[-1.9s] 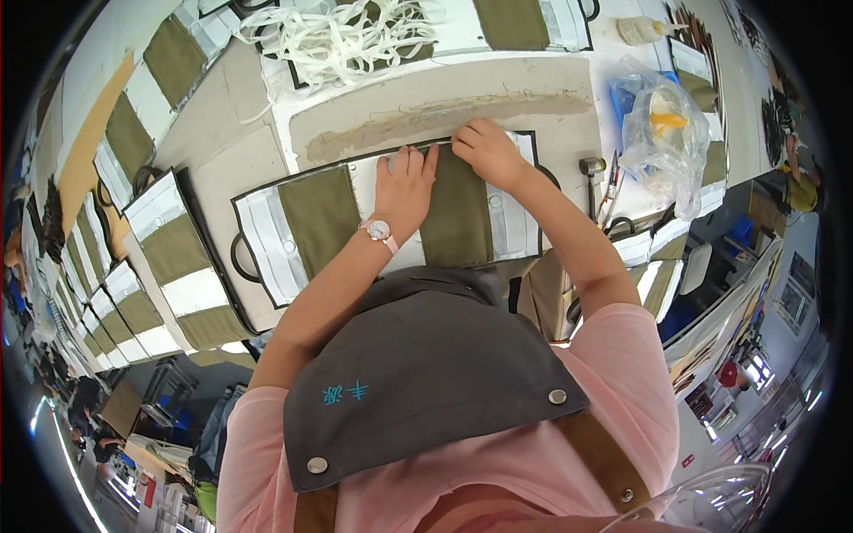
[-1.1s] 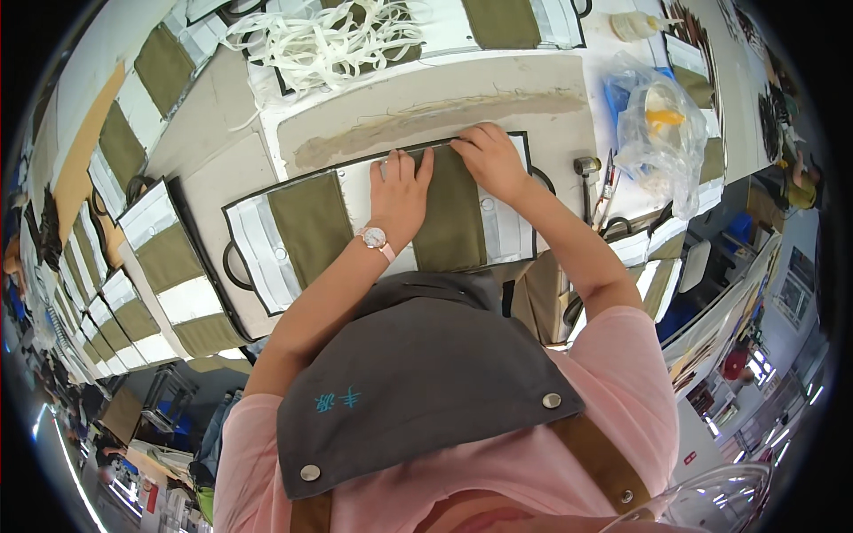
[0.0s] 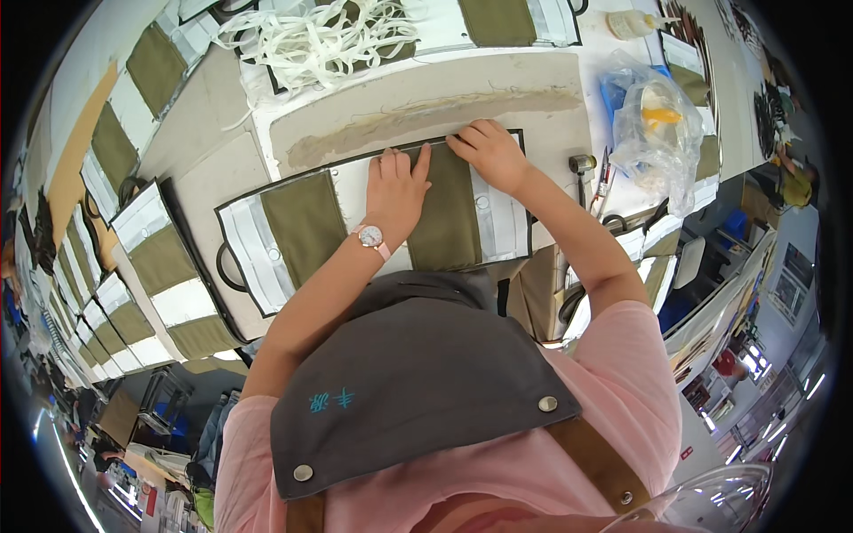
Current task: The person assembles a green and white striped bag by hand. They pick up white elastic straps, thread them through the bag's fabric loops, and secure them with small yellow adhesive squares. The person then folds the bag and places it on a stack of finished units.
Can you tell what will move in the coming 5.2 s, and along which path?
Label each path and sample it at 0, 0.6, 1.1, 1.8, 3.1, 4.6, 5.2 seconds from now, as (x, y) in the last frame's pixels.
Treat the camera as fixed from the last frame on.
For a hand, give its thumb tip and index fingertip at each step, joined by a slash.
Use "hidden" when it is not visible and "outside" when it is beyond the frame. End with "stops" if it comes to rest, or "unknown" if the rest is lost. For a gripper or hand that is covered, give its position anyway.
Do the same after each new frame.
left hand: (423, 180)/(430, 144) (452, 181)/(457, 142) (450, 174)/(452, 139) (451, 172)/(469, 142) (469, 177)/(472, 138) (469, 173)/(483, 139) (462, 173)/(473, 140)
right hand: (470, 153)/(452, 140) (474, 134)/(472, 133) (478, 149)/(473, 145) (494, 143)/(488, 137) (500, 140)/(501, 132) (499, 158)/(492, 141) (577, 187)/(583, 187)

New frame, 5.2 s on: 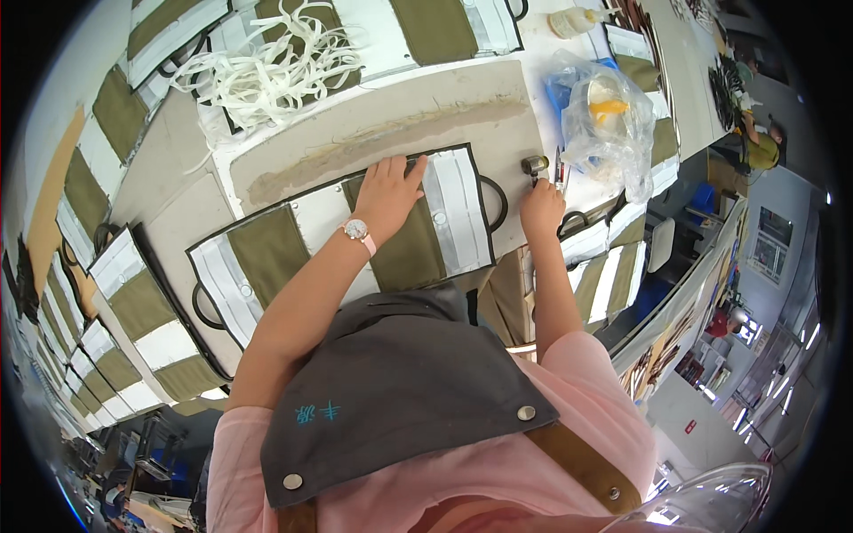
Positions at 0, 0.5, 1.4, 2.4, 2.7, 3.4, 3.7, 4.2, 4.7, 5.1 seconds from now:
green and white striped bag panel with dark back: (341, 240) (339, 247) (338, 245) (336, 248) (338, 248) (327, 246) (323, 253) (330, 243) (330, 274) (235, 421)
small metal hammer: (536, 179) (464, 157) (383, 140) (295, 196) (300, 214) (252, 213) (349, 155) hidden hidden hidden
left hand: (417, 192)/(423, 159) (393, 202)/(397, 170) (336, 262)/(333, 229) (337, 261)/(332, 230) (334, 264)/(329, 236) (252, 275)/(242, 251) (262, 269)/(246, 247) (223, 290)/(202, 282) (233, 292)/(220, 268) (200, 379)/(180, 356)
right hand: (533, 188)/(539, 188) (471, 158)/(477, 162) (390, 154)/(406, 166) (304, 199)/(328, 198) (303, 218)/(329, 216) (256, 228)/(281, 219) (347, 174)/(360, 171) (490, 124)/(499, 128) (319, 237)/(313, 188) (228, 431)/(194, 396)

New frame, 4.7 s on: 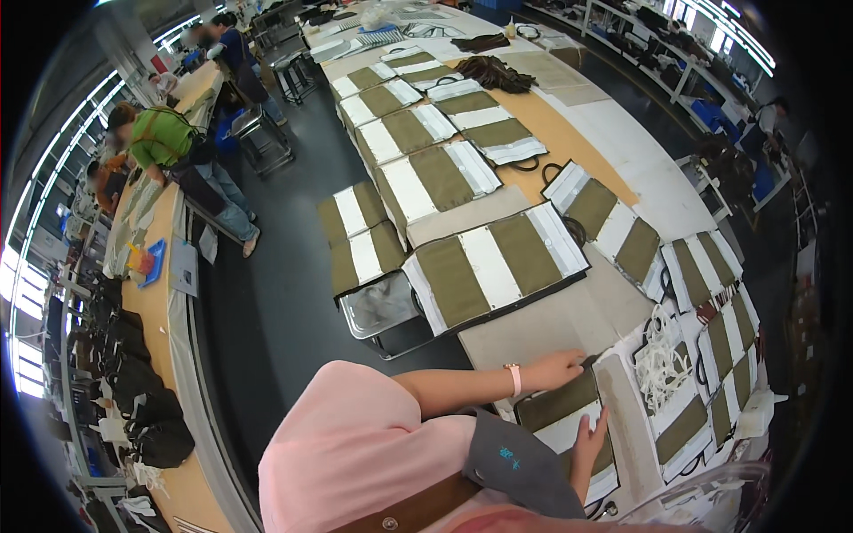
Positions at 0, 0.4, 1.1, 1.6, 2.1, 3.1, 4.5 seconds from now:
green and white striped bag panel with dark back: (566, 429) (600, 390) (577, 419) (562, 420) (565, 420) (547, 355) (478, 273)
left hand: (581, 370)/(585, 357) (573, 352)/(587, 339) (510, 310)/(512, 310) (502, 309)/(499, 314) (504, 308)/(501, 312) (404, 309)/(407, 301) (361, 283)/(369, 288)
right hand: (583, 418)/(605, 408) (627, 401)/(632, 378) (614, 505)/(615, 501) (587, 504)/(591, 507) (592, 501)/(595, 504) (660, 383)/(664, 384) (486, 290)/(500, 265)

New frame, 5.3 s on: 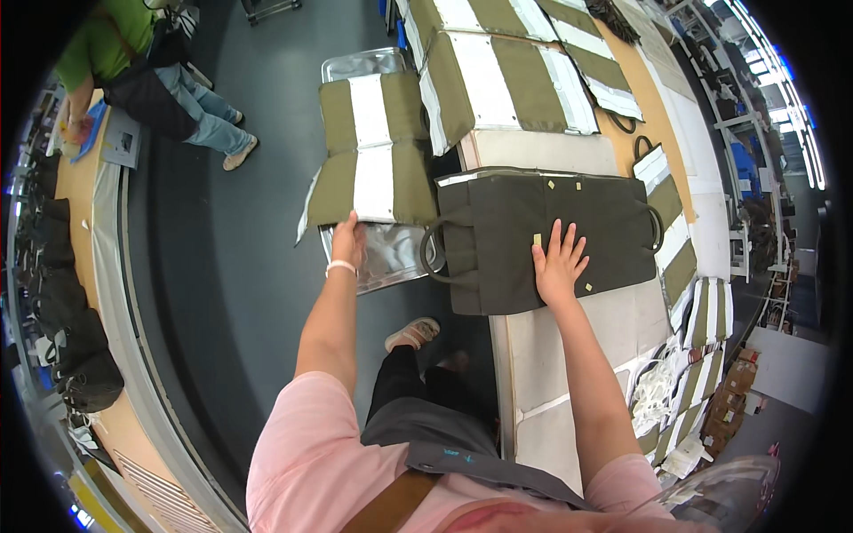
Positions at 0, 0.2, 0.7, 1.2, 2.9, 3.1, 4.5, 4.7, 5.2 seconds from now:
green and white striped bag panel: (372, 184) (368, 174) (363, 169) (374, 194) (331, 308) (356, 333) (311, 425) (311, 434) (311, 452)
left hand: (353, 210)/(357, 212) (349, 169)/(353, 171) (347, 162)/(345, 168) (381, 205)/(385, 223) (247, 293)/(246, 290) (252, 300)/(251, 297) unknown

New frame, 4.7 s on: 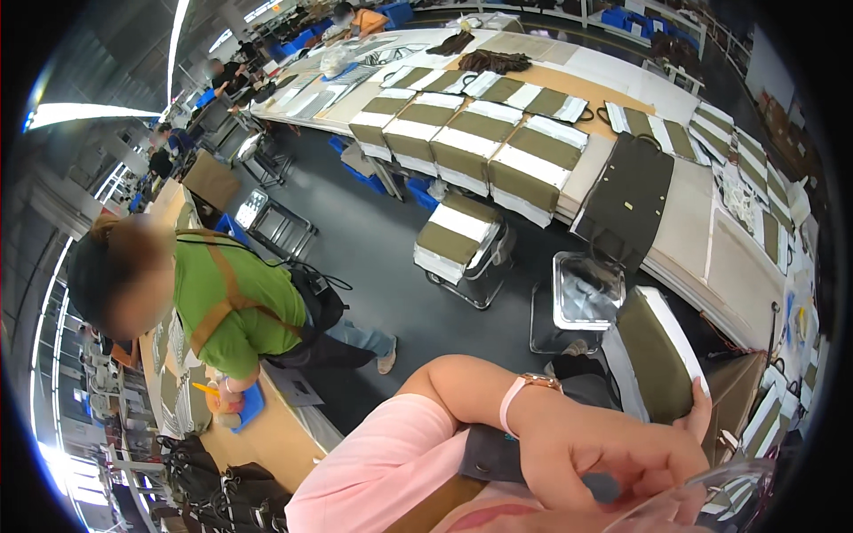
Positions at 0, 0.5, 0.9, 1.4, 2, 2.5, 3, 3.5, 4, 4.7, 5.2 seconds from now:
green and white striped bag panel: (653, 357) (658, 381) (645, 354) (657, 388) (665, 426) (767, 330) (744, 256) (763, 251) (699, 259) (719, 260) (719, 260)
shiny metal stool: (586, 290) (586, 290) (586, 290) (586, 290) (586, 290) (586, 290) (586, 290) (586, 290) (586, 290) (695, 413) (702, 396)
left hand: (594, 525)/(689, 505) (583, 503)/(651, 493) (404, 449)/(413, 458) (486, 423)/(492, 421) (727, 458)/(697, 457) (695, 304)/(694, 294) (685, 230)/(688, 237) (693, 188)/(689, 191) (643, 195)/(642, 198) (697, 269)/(709, 262) (696, 282)/(708, 274)
right hand: (699, 379)/(691, 371) (693, 389)/(685, 383) (688, 367)/(677, 362) (692, 402)/(685, 396) (684, 444)/(678, 439) (766, 362)/(763, 346) (767, 279)/(767, 274) (756, 279)/(766, 275) (685, 344)/(679, 351) (656, 392)/(648, 398) (639, 412)/(634, 418)

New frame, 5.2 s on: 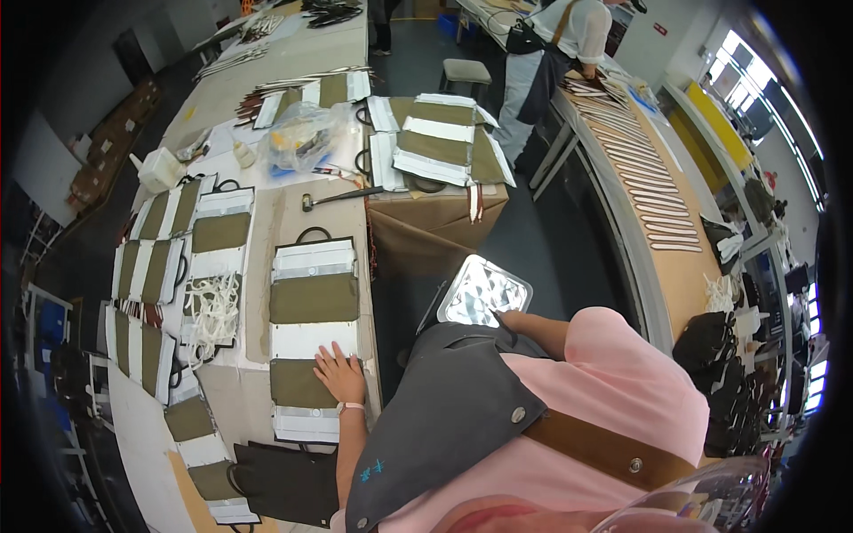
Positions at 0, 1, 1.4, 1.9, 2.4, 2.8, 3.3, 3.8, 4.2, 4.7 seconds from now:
shiny metal stool: (484, 293) (457, 271) (477, 297) (478, 292) hidden hidden hidden hidden hidden hidden
green and white striped bag panel: (312, 96) (312, 96) (312, 96) (312, 96) (312, 96) (312, 96) (296, 79) (227, 20) (150, 165) (152, 218)
left hand: (353, 358)/(332, 343) (355, 388)/(338, 372) (349, 391)/(325, 392) (364, 387)/(332, 399) (379, 360)/(353, 395) (376, 355)/(344, 395) (371, 340)/(336, 378) (368, 324)/(335, 362) (370, 314)/(338, 343) (352, 294)/(323, 326)
right hand: (499, 329)/(502, 327) (450, 276)/(454, 278) (464, 310)/(463, 308) (469, 302)/(470, 299) (385, 121)/(383, 128) (381, 101)/(382, 110) (321, 45)/(320, 49) outside (112, 82)/(106, 86) (179, 179)/(180, 181)

